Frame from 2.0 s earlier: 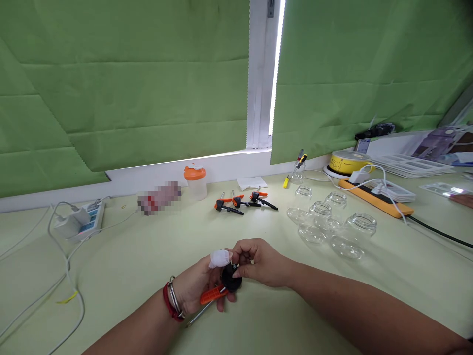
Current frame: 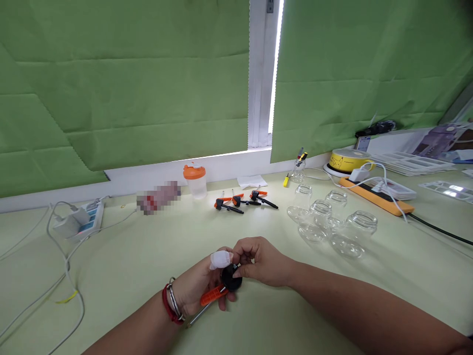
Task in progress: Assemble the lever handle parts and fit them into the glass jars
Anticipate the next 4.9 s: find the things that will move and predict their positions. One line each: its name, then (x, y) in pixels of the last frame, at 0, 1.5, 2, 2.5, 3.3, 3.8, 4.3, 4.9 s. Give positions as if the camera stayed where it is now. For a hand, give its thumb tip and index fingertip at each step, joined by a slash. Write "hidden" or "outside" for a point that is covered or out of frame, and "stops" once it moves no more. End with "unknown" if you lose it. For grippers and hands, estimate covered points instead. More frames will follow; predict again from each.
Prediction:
black and orange lever pump lid: (228, 282) (227, 264) (227, 264) (228, 259) (219, 243) (203, 219) (207, 213) (207, 213)
left hand: (232, 254)/(237, 263) (246, 286)/(236, 249) (246, 285)/(237, 252) (244, 287)/(235, 248) (215, 248)/(218, 227) (202, 237)/(200, 223) stops
right hand: (236, 276)/(237, 267) (237, 269)/(234, 267) (237, 270)/(234, 265) (236, 266)/(235, 256) (234, 249)/(228, 246) (221, 223)/(221, 223) (220, 215)/(223, 214) (260, 201)/(260, 197)

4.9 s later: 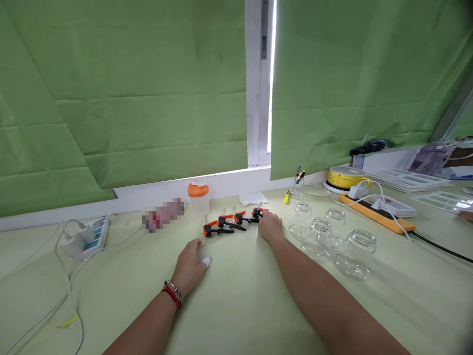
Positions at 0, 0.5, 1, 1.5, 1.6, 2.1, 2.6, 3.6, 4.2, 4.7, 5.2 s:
black and orange lever pump lid: (258, 213) (260, 210) (227, 261) (227, 274) (227, 276) (218, 267) (217, 271) (215, 268) (227, 274) stops
clear glass jar: (317, 241) (317, 241) (317, 241) (317, 241) (310, 241) (277, 246) (257, 250) (262, 253) (252, 261) stops
right hand: (263, 218)/(262, 215) (270, 220)/(265, 215) (246, 262)/(235, 256) (280, 245)/(274, 225) (301, 229)/(306, 210) (273, 244)/(281, 218) (257, 276)/(257, 246) (277, 258)/(269, 238) (266, 269)/(259, 244) (263, 263)/(257, 240) (263, 270)/(256, 240)

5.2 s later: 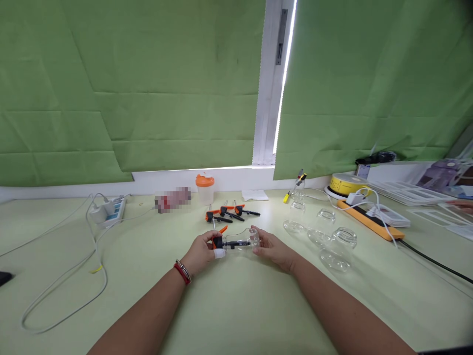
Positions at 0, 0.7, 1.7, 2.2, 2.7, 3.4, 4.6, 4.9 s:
right hand: (253, 248)/(251, 227) (258, 233)/(252, 241) (258, 238)/(251, 229) (257, 237)/(249, 233) unknown

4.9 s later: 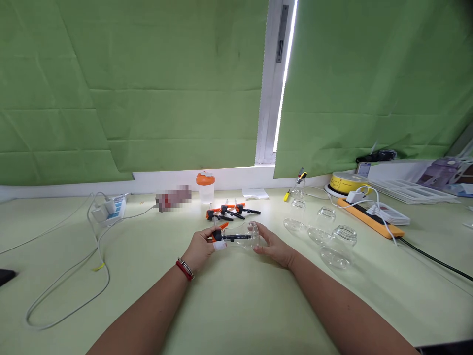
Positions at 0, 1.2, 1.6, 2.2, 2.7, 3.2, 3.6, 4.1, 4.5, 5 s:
right hand: (254, 246)/(250, 223) (258, 236)/(251, 224) (257, 237)/(248, 231) (258, 235)/(251, 221) (255, 239)/(248, 229) (259, 226)/(248, 236) (253, 243)/(247, 227) (257, 230)/(247, 229) (255, 231)/(245, 229) (258, 227)/(247, 240)

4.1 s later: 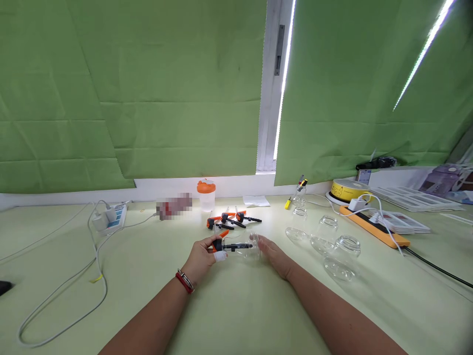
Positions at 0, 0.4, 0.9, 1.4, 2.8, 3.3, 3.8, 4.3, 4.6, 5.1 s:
black and orange lever pump lid: (220, 246) (220, 245) (222, 246) (218, 235) (144, 229) stops
black and orange lever pump lid: (243, 217) (243, 217) (243, 217) (243, 217) (246, 219) (246, 218) (224, 253) (215, 247) stops
clear glass jar: (244, 248) (244, 248) (245, 250) (238, 252) (158, 247) (153, 250) stops
clear glass jar: (298, 227) (298, 227) (298, 227) (298, 227) (298, 227) (298, 227) (298, 227) (295, 222) (276, 230) (262, 238)
left hand: (228, 256)/(225, 240) (228, 254)/(226, 241) (231, 256)/(228, 242) (221, 239)/(216, 222) (157, 230)/(138, 221) (212, 239)/(207, 219) (231, 261)/(230, 248) (224, 249)/(221, 244) (221, 246)/(219, 243) (219, 244)/(219, 243)
right hand: (258, 239)/(248, 238) (256, 240)/(247, 239) (260, 237)/(248, 249) (249, 246)/(238, 252) (258, 228)/(258, 231) (264, 232)/(262, 235) (259, 244)/(256, 233) (288, 220)/(310, 204) (276, 231)/(284, 212) (263, 253)/(264, 232)

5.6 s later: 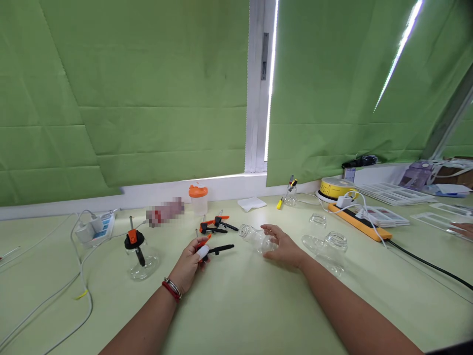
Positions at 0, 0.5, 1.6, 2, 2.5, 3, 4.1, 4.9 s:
black and orange lever pump lid: (207, 251) (207, 253) (219, 261) (220, 260) (219, 261) (219, 261) (216, 258) (215, 258)
clear glass jar: (257, 240) (255, 249) (243, 259) (244, 259) (244, 260) (243, 260) (241, 257) (240, 256)
left hand: (211, 246)/(209, 238) (210, 245)/(206, 239) (222, 251)/(225, 248) (229, 271)/(228, 254) (228, 273)/(228, 255) (227, 273)/(226, 255) stops
right hand: (267, 253)/(261, 228) (266, 256)/(261, 235) (254, 270)/(249, 244) (254, 270)/(249, 244) (252, 265)/(247, 243) (253, 254)/(247, 240) (255, 270)/(247, 241) (253, 258)/(247, 239)

